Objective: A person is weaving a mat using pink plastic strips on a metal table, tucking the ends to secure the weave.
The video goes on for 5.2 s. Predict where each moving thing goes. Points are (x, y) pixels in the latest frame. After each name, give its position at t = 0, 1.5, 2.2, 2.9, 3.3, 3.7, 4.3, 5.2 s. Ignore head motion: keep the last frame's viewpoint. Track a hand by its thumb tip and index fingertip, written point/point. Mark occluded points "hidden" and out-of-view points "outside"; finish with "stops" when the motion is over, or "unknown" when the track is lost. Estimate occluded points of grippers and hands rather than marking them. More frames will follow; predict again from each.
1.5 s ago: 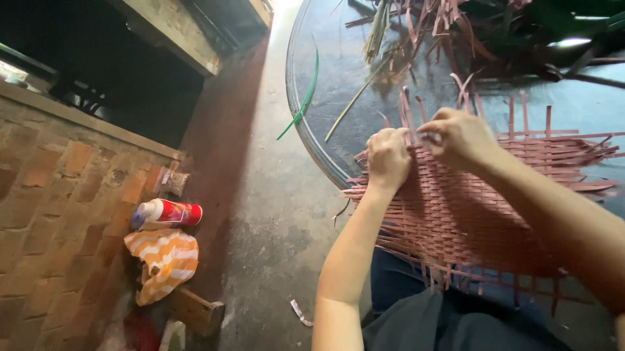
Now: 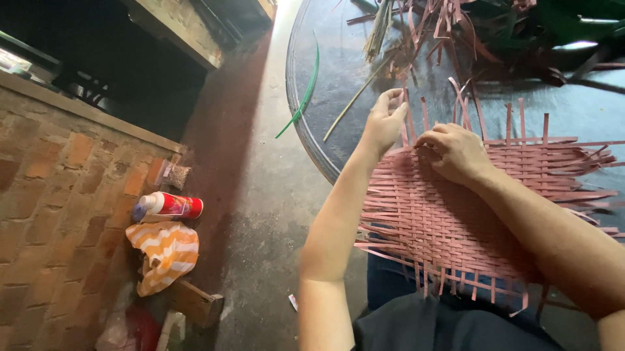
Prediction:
pink woven mat: (467, 207) (461, 207) (462, 205) (461, 207) (468, 213) (478, 217) (452, 207) (446, 193)
left hand: (406, 105)/(402, 92) (410, 151)/(422, 148) (384, 150)/(387, 150) (387, 158)/(389, 149) (445, 247)/(424, 221) (421, 231)/(411, 197) (398, 183)/(389, 174) (399, 176)/(381, 170)
right hand: (419, 150)/(418, 144) (420, 150)/(419, 145) (417, 149)/(417, 144) (417, 152)/(419, 144) (413, 180)/(397, 161) (418, 173)/(415, 139) (431, 167)/(447, 129) (418, 151)/(415, 136)

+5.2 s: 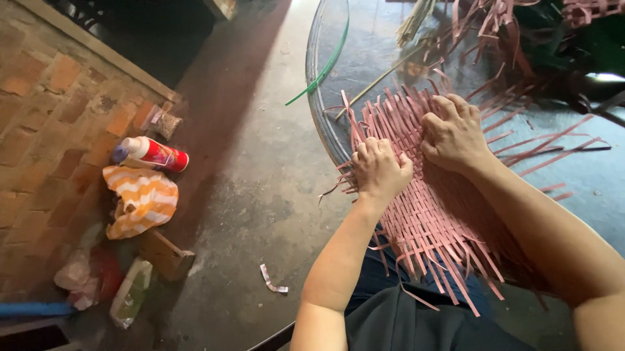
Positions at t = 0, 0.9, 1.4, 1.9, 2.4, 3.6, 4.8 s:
left hand: (404, 162)/(387, 152) (411, 153)/(398, 144) (410, 155)/(398, 145) (376, 173)/(364, 160) (371, 175)/(351, 155) (371, 173)/(361, 166) (413, 148)/(409, 141)
right hand: (427, 141)/(427, 125) (427, 144)/(425, 127) (425, 140)/(429, 128) (423, 141)/(423, 125) (386, 168)/(382, 150) (387, 170)/(389, 150) (420, 144)/(433, 120)

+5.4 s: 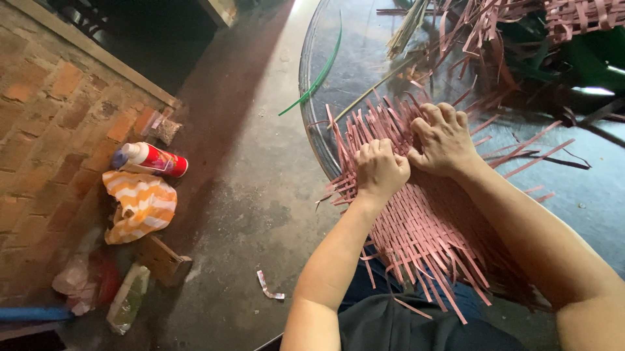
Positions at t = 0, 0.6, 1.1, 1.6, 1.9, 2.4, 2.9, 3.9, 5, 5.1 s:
left hand: (397, 162)/(389, 153) (397, 161)/(389, 154) (399, 162)/(394, 151) (396, 157)/(393, 150) (396, 158)/(392, 150) (399, 158)/(394, 152) (406, 159)/(408, 150) (416, 149)/(420, 140) (419, 152)/(415, 144) (421, 150)/(420, 143)
right hand: (408, 151)/(420, 135) (411, 154)/(417, 134) (412, 153)/(412, 138) (410, 154)/(409, 141) (411, 157)/(407, 140) (415, 158)/(411, 138) (415, 161)/(433, 125) (417, 161)/(440, 128) (430, 163)/(445, 117) (431, 163)/(447, 119)

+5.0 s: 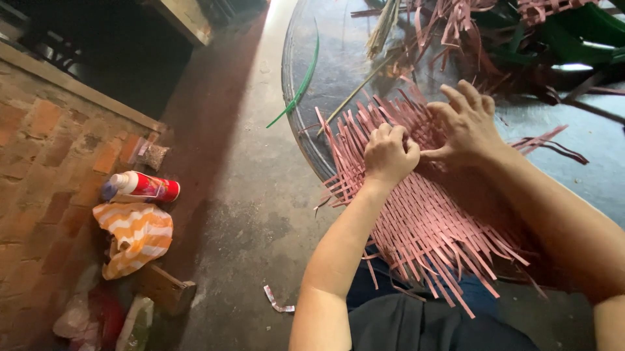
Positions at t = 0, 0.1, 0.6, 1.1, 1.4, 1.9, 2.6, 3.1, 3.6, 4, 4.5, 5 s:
pink woven mat: (426, 187) (426, 188) (429, 188) (437, 193) (448, 193) (458, 165) (463, 184) (472, 188) stops
left hand: (410, 146)/(405, 139) (412, 144)/(409, 137) (416, 141)/(412, 138) (423, 142)/(415, 124) (408, 156)/(405, 132) (397, 217)/(412, 202) (427, 240)/(430, 217) (449, 261)/(458, 231) (456, 254)/(457, 233) (451, 250)/(453, 232) (417, 235)/(427, 226) (414, 228)/(430, 225)
right hand: (422, 156)/(431, 109) (423, 156)/(433, 110) (423, 156)/(433, 114) (437, 286)/(431, 223) (471, 273)/(454, 245) (541, 206)/(519, 197) (553, 225)/(525, 207) (500, 289)/(498, 274) (510, 276)/(503, 266) (503, 269)/(502, 264) (477, 264)/(475, 246) (474, 255)/(466, 248)

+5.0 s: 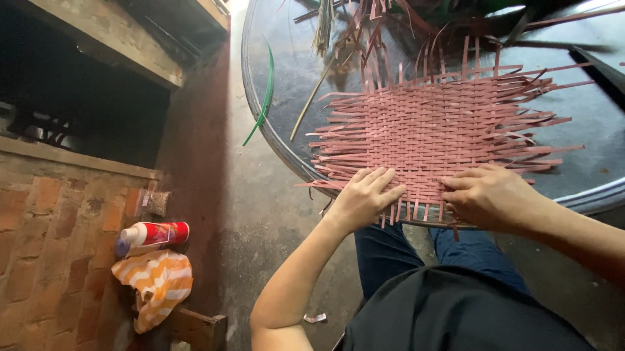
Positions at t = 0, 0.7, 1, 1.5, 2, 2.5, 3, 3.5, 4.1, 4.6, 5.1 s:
pink woven mat: (430, 141) (428, 140) (434, 148) (434, 152) (430, 164) (424, 170) (420, 164) (420, 164) (432, 170) (426, 168) (424, 166)
left hand: (389, 194)/(402, 187) (399, 199)/(402, 191) (415, 200)/(422, 188) (422, 130)/(411, 106) (406, 131)/(393, 111) (401, 135)/(387, 111) (399, 136)/(387, 112) (399, 139)/(388, 117) (401, 136)/(389, 114) (413, 124)/(413, 104) (411, 124)/(414, 105)
right hand: (453, 205)/(445, 200) (445, 207)/(428, 183) (424, 187)/(428, 131) (426, 204)/(424, 141) (432, 165)/(409, 140) (411, 131)/(409, 99) (407, 127)/(406, 108) (403, 128)/(412, 117) (423, 131)/(442, 90) stops

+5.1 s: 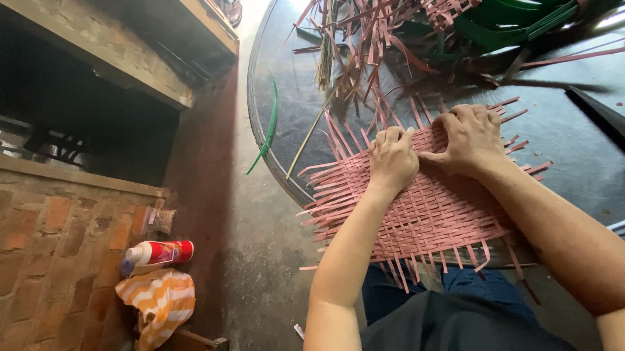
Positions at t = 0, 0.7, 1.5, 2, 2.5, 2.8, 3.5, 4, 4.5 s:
long pink plastic strip: hidden hidden hidden hidden hidden hidden hidden (461, 71) (411, 117)
left hand: (409, 150)/(411, 132) (362, 81)/(361, 75) (459, 132)/(459, 129) (452, 81)/(455, 78) (468, 47)/(456, 51) (451, 43)/(441, 46) (466, 20)/(463, 34) (433, 82)/(435, 99) (340, 154)/(340, 163)
right hand: (419, 156)/(439, 122) (442, 127)/(457, 104) (484, 82)/(492, 81) (519, 51)/(525, 53) (520, 51)/(528, 47) (501, 67)/(506, 59) (496, 81)/(499, 71) (491, 85)/(504, 70) (483, 84)/(491, 79)

